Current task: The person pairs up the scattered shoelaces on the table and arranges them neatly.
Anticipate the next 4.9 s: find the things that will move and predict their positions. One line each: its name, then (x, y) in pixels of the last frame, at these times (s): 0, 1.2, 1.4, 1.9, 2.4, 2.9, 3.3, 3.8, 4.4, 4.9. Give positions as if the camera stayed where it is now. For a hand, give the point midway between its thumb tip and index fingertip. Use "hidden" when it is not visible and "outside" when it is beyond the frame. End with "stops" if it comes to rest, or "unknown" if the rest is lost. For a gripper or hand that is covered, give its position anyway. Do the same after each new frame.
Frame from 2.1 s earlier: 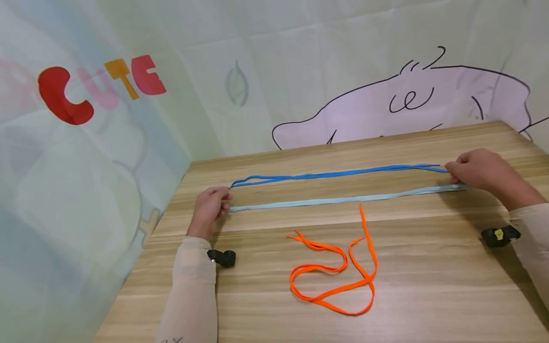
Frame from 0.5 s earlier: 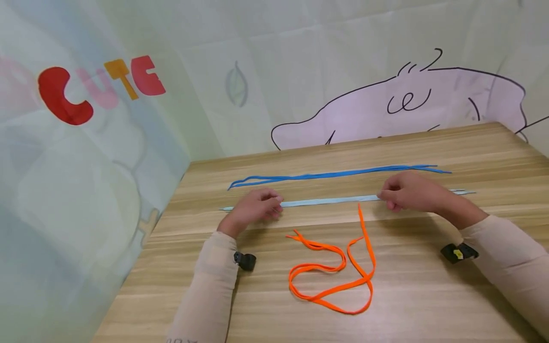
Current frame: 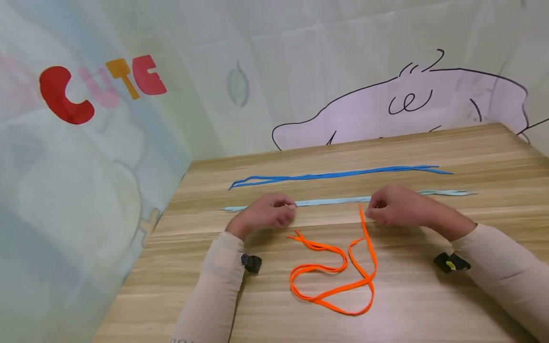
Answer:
left hand: (286, 209) (295, 237) (292, 241) (292, 237) (296, 236) (308, 226) (319, 226) (324, 231) (311, 220) (287, 201)
right hand: (357, 216) (351, 233) (350, 235) (354, 236) (356, 233) (349, 234) (342, 238) (337, 235) (334, 233) (341, 232)

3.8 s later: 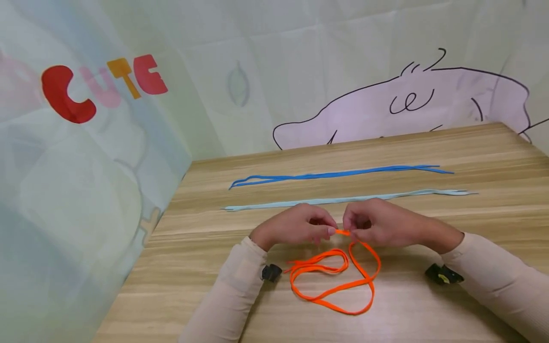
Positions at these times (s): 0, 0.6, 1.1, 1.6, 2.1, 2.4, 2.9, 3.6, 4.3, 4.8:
orange shoelace: (319, 296) (318, 297) (325, 295) (350, 310) (362, 302) (374, 288) (380, 260) (395, 226) (388, 187) (375, 181)
left hand: (324, 231) (312, 219) (288, 200) (275, 195) (268, 194) (262, 193) (257, 191) (247, 192) (244, 193) (241, 195)
right hand: (338, 234) (334, 233) (342, 231) (349, 225) (351, 223) (355, 221) (359, 218) (375, 209) (395, 193) (411, 182)

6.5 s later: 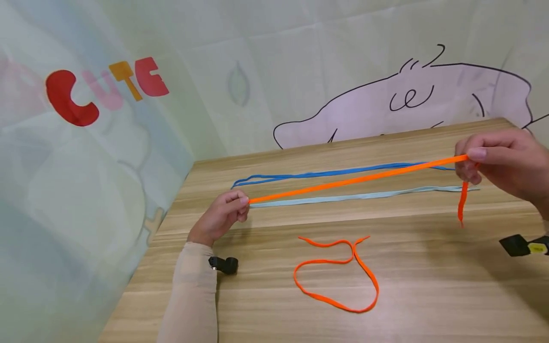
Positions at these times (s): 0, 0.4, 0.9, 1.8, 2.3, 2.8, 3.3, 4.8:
orange shoelace: (360, 179) (358, 180) (354, 183) (349, 194) (352, 206) (355, 210) (358, 215) (359, 221)
left hand: (236, 204) (236, 203) (233, 205) (228, 211) (232, 217) (232, 221) stops
right hand: (453, 164) (457, 162) (456, 163) (454, 174) (450, 191) (452, 201) (455, 204) (455, 211)

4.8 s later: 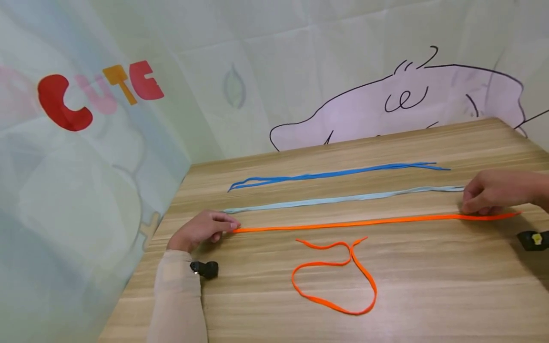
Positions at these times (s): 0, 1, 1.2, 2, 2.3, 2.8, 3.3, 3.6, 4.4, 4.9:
left hand: (229, 225) (255, 212) (265, 216) (291, 235) (296, 239) (299, 243) (297, 249) (296, 250) (292, 240) (293, 242)
right hand: (451, 211) (417, 196) (408, 197) (360, 212) (354, 221) (345, 238) (347, 245) (346, 245) (350, 245) (351, 241)

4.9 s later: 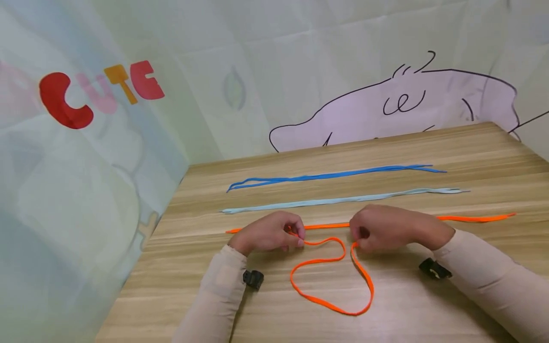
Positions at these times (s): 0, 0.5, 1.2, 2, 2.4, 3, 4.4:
orange shoelace: (320, 302) (319, 298) (315, 296) (302, 290) (301, 290) (304, 289) hidden
left hand: (293, 241) (292, 237) (293, 235) (287, 224) (283, 222) (279, 215) unknown
right hand: (351, 241) (346, 230) (346, 228) (348, 202) (354, 195) (362, 188) unknown

